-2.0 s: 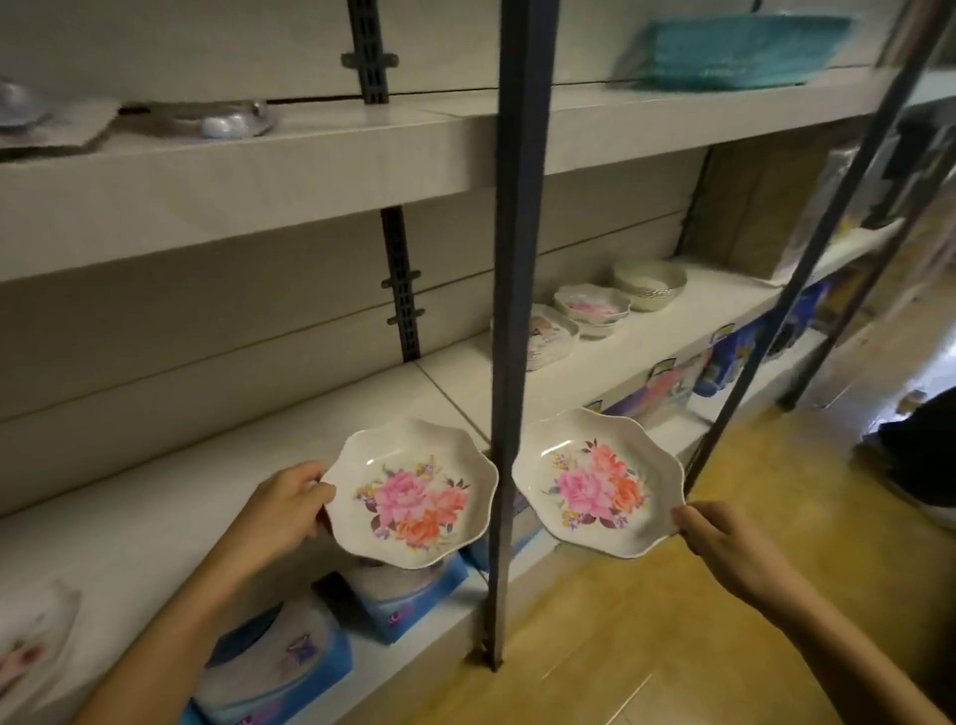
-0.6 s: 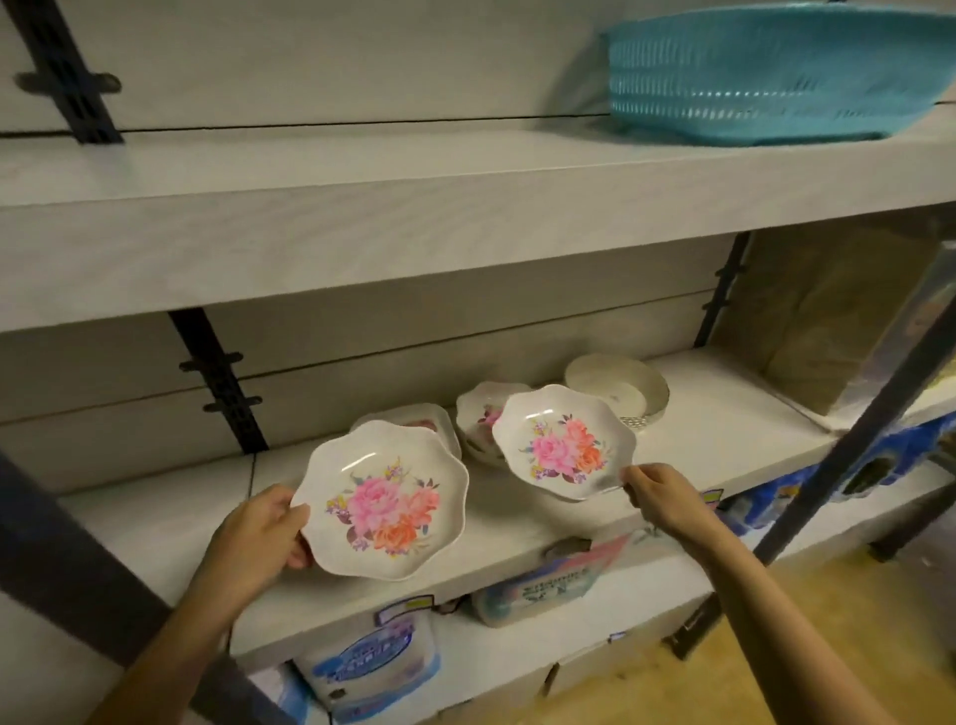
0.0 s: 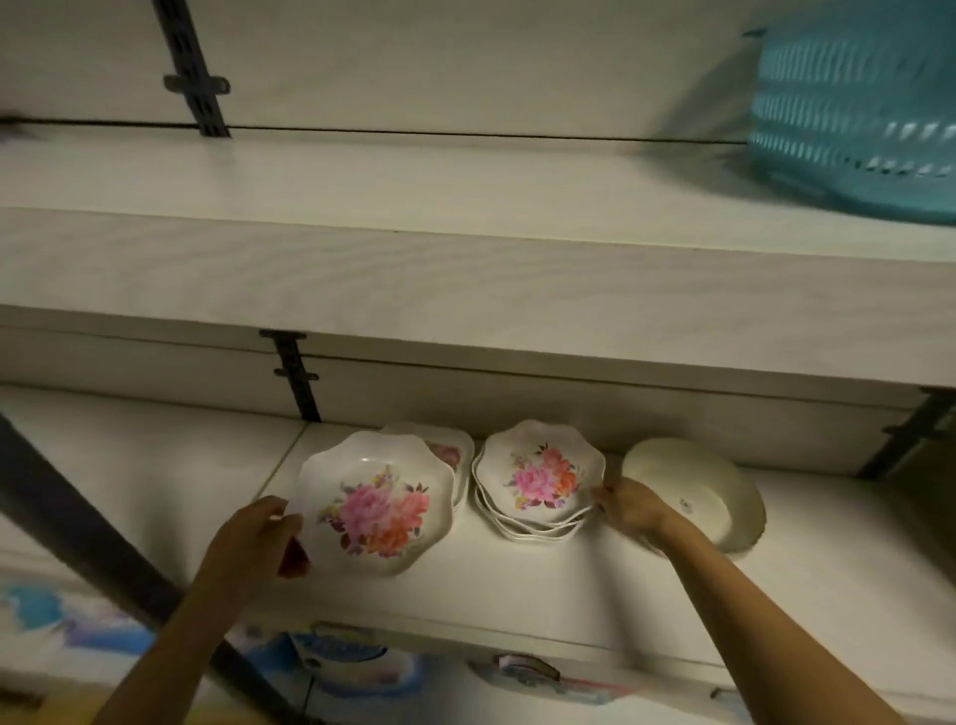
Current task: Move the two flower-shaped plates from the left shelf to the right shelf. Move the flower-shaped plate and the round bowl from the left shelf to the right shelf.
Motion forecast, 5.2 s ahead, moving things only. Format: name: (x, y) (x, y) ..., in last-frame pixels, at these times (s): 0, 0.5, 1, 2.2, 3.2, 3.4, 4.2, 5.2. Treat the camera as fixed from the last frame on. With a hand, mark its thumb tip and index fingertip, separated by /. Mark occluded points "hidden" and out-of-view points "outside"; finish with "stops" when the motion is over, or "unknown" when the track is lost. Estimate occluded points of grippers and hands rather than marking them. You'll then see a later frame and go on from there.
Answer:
flower-shaped plate with pink and orange peonies: (373, 505) (463, 476) (530, 467) stops
left hand: (298, 518)/(300, 522) (397, 473)/(402, 481) (485, 444)/(478, 467) (173, 597)/(164, 611) outside outside outside outside
right hand: (592, 483)/(595, 494) (600, 490)/(623, 545) (660, 519)/(685, 581) (336, 547)/(373, 568) outside outside outside outside

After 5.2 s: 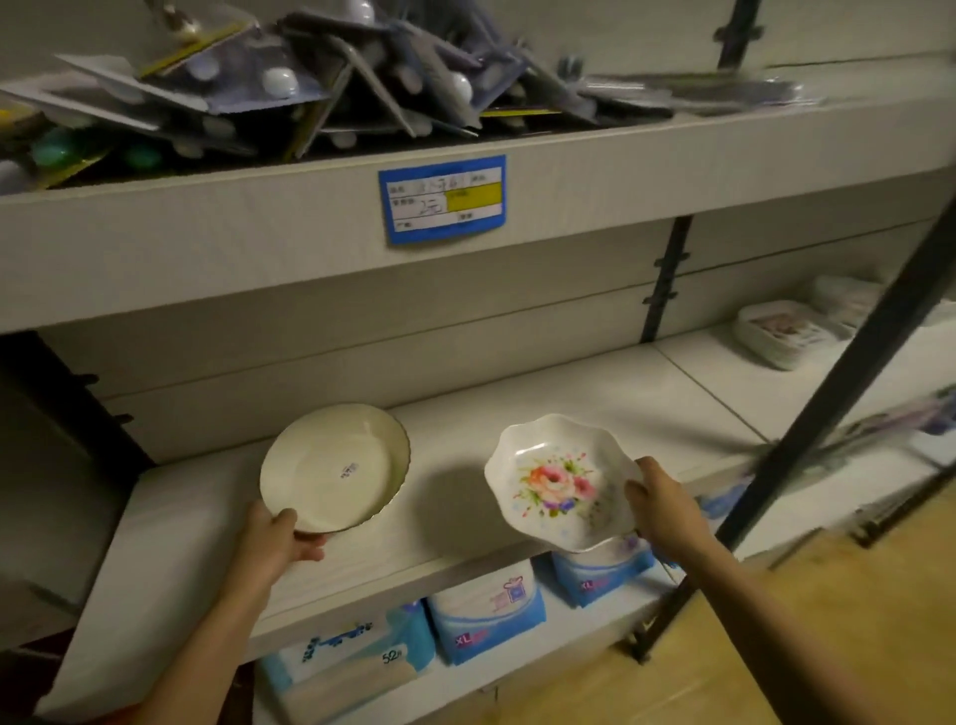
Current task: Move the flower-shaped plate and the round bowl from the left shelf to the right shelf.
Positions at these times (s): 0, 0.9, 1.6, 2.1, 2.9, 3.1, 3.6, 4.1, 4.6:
flower-shaped plate with multicolored bouquet: (565, 481) outside outside (925, 321) (792, 320) (793, 321) (756, 329) stops
round cream bowl with dark rim: (335, 468) (827, 481) (905, 401) (850, 352) (864, 327) (869, 319) (923, 278) (930, 271) (926, 283)
left hand: (286, 521)/(286, 502) (787, 487)/(781, 475) (882, 404)/(856, 389) (858, 361)/(830, 353) (889, 338)/(872, 341) (887, 328)/(875, 328) (934, 287)/(917, 283) (938, 280)/(926, 284) (936, 284)/(898, 285)
right hand: (627, 474)/(624, 471) outside outside outside (896, 272)/(882, 285) (909, 271)/(886, 280) outside outside outside

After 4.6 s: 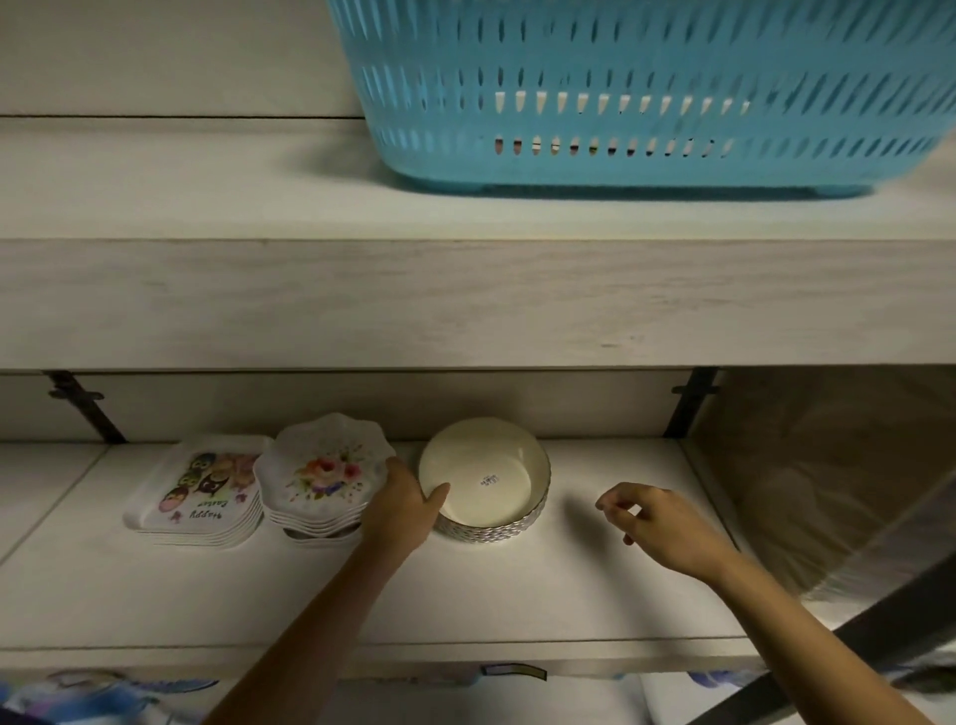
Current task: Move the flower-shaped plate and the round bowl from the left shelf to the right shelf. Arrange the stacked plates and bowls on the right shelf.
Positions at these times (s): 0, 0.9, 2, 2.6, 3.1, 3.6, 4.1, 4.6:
round cream bowl with dark rim: (484, 474) (501, 503) (202, 546) (21, 547) (25, 549) (101, 552) (128, 557) (116, 559)
stack of round patterned bowls: (485, 501) (502, 530) (205, 579) (18, 579) (21, 578) (97, 582) (122, 588) (126, 577)
left hand: (444, 484)/(400, 467) (440, 517)/(450, 504) (98, 561)/(121, 559) outside outside (9, 586)/(34, 549) (44, 591)/(70, 572) (128, 532)/(145, 496)
right hand: (603, 504)/(592, 511) (550, 530)/(549, 486) (265, 571)/(273, 532) (66, 572)/(103, 549) (64, 568)/(105, 557) (132, 577)/(175, 572) (176, 576)/(209, 560) (313, 520)/(314, 521)

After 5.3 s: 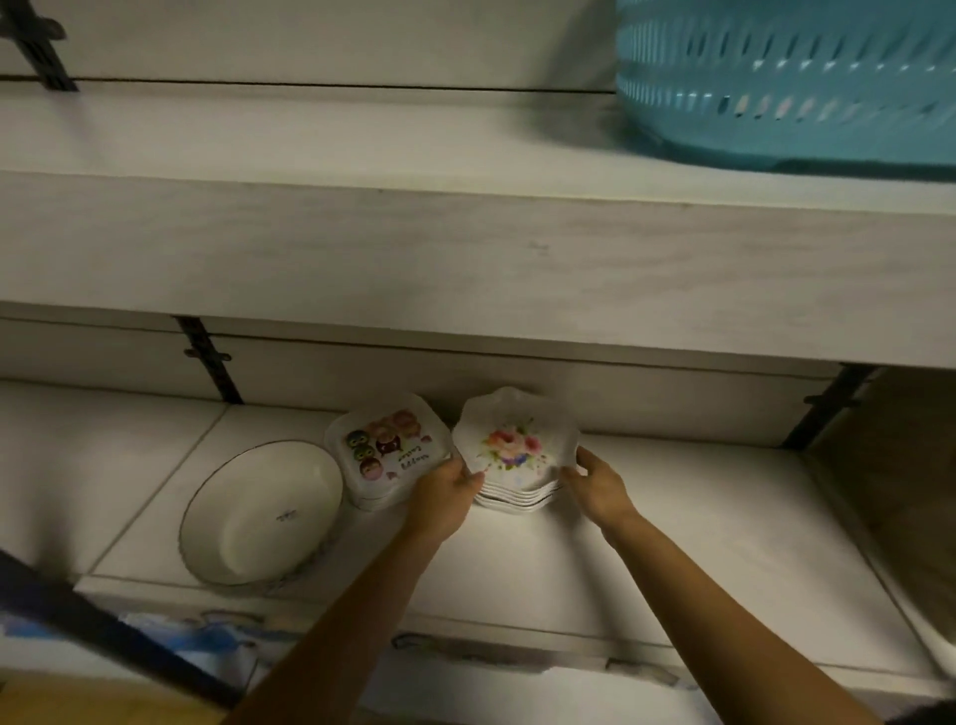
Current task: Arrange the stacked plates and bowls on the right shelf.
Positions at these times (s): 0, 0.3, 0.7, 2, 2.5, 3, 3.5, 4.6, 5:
flower-shaped plate with multicolored bouquet: (515, 439) (515, 441) (549, 455) (651, 530) (660, 531) stops
stack of flower-shaped plates: (515, 475) (515, 476) (545, 490) (644, 563) (652, 561) stops
stack of square owl-print plates: (388, 447) (388, 447) (388, 447) (388, 447) (388, 447) (389, 446) (444, 458) (479, 532) (457, 532)
left hand: (478, 472)/(475, 478) (479, 469)/(478, 475) (508, 484)/(504, 480) (549, 523)/(544, 518) (352, 439)/(353, 431) (325, 436)/(317, 443) (384, 435)/(391, 427) (410, 524)/(395, 487) (395, 539)/(389, 547)
right hand: (560, 465)/(566, 450) (561, 463)/(567, 442) (598, 487)/(594, 461) (704, 513)/(700, 482) (505, 453)/(501, 446) (417, 451)/(448, 453) (490, 460)/(506, 460) (520, 550)/(540, 541) (498, 564)/(505, 546)

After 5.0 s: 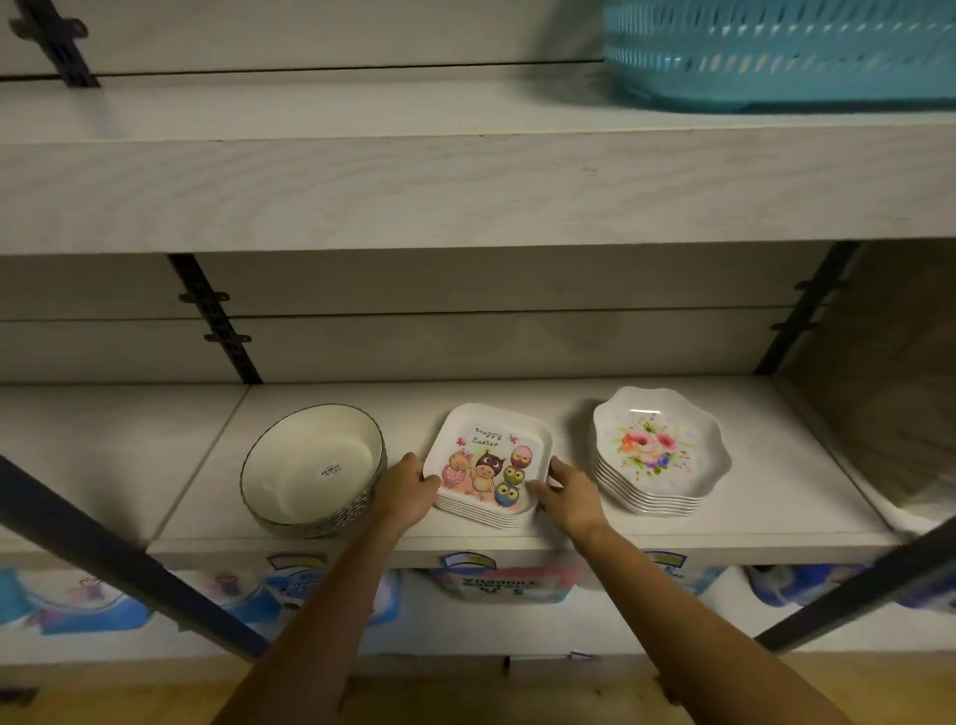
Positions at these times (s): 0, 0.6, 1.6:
stack of square owl-print plates: (487, 463) (471, 467) (453, 469)
left hand: (434, 476)/(430, 483) (422, 488)/(415, 506) (253, 475)/(251, 458)
right hand: (526, 485)/(529, 472) (521, 472)/(518, 470) (339, 486)/(361, 439)

